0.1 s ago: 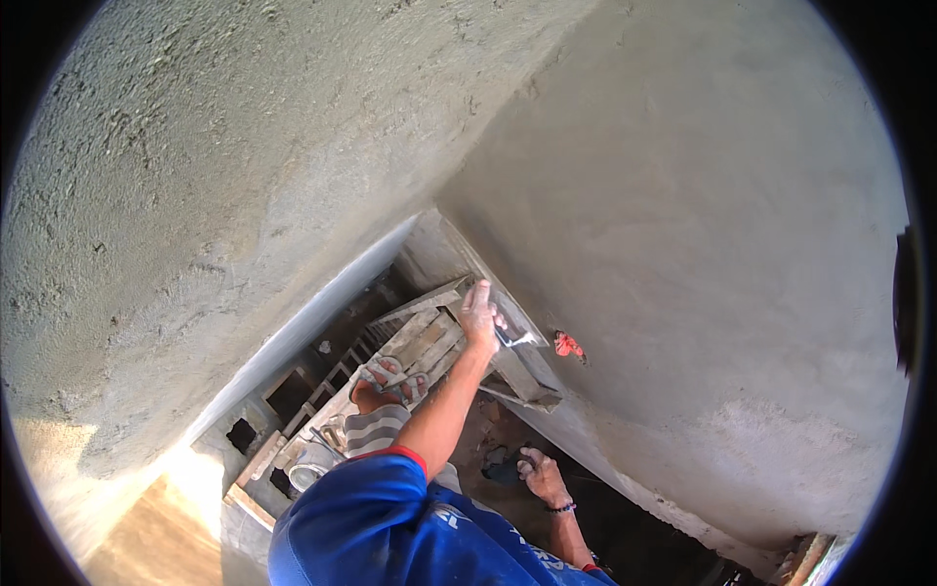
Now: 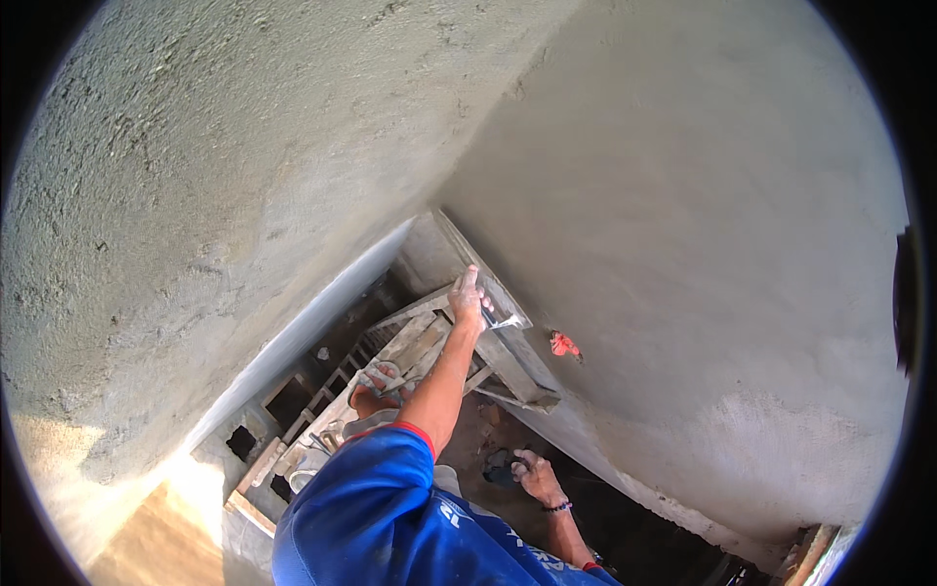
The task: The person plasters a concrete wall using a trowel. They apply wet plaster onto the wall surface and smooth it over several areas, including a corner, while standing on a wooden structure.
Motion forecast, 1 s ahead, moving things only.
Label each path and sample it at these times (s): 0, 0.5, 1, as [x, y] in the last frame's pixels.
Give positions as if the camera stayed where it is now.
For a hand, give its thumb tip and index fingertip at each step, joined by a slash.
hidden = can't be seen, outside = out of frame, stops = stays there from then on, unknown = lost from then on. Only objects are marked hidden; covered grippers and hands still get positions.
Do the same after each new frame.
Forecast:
rectangular plastering trowel: [483, 271] [691, 299] [496, 294]
left hand: [472, 266]/[475, 269] [685, 349]/[667, 312] [486, 287]/[485, 284]

